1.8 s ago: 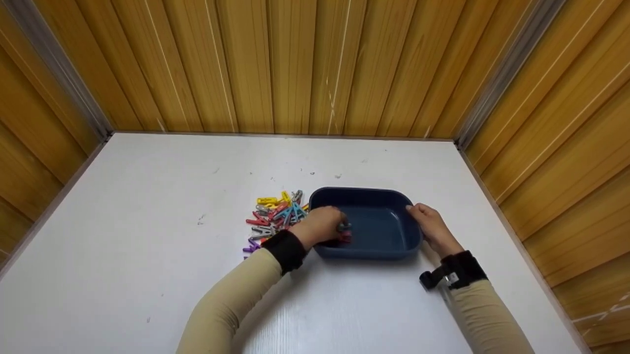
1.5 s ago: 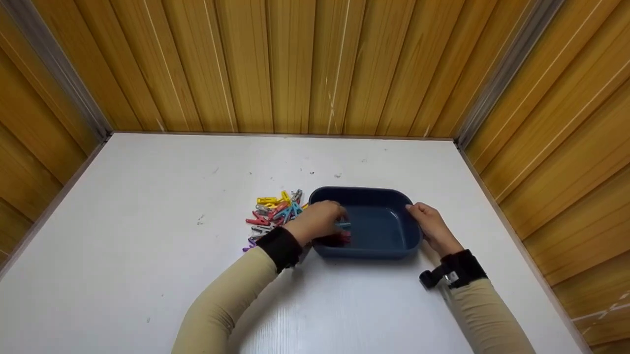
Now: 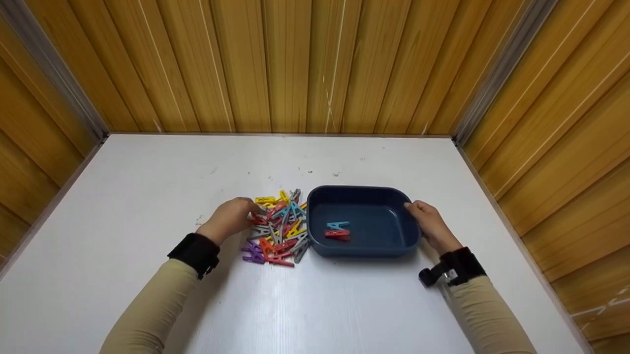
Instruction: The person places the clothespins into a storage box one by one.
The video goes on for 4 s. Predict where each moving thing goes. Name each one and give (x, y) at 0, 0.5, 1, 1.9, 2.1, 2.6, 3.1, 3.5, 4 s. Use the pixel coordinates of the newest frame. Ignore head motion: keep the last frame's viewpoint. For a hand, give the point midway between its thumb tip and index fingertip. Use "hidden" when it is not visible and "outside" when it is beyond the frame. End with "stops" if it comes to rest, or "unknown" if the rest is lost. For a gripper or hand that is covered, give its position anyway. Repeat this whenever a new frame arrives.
red clothespin: (258, 220) (258, 220) (257, 219) (306, 205) (330, 213) (344, 234) (344, 238) (342, 241) (339, 242)
left hand: (262, 222) (264, 222) (262, 222) (309, 213) (331, 221) (346, 238) (344, 241) (344, 242) (343, 232)

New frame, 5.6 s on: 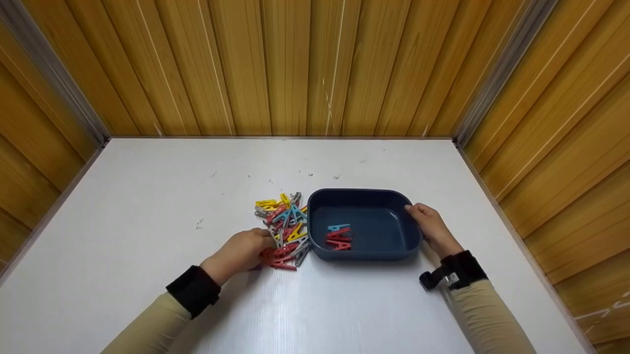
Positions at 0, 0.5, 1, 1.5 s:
orange-red clothespin: (267, 253) (264, 244) (273, 223) (303, 205)
left hand: (272, 256) (273, 252) (282, 230) (310, 212)

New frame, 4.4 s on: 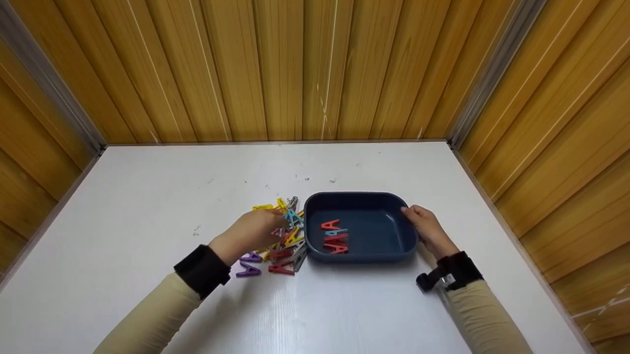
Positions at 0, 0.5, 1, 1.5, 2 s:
purple clothespin: (248, 270) (248, 270) (251, 270) (258, 246) (313, 207)
left hand: (289, 239) (260, 272) (255, 276) (263, 251) (317, 214)

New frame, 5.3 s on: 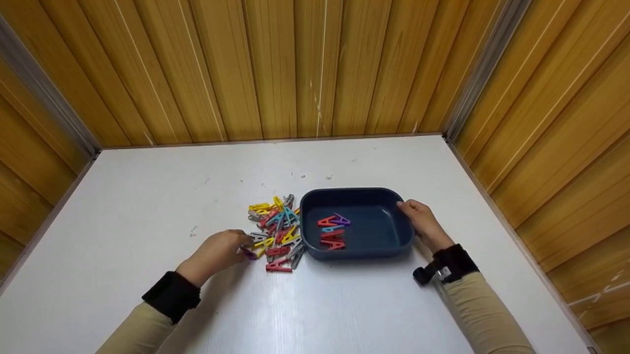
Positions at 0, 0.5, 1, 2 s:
purple clothespin: (248, 254) (248, 254) (247, 254) (325, 205)
left hand: (254, 257) (252, 256) (251, 258) (329, 211)

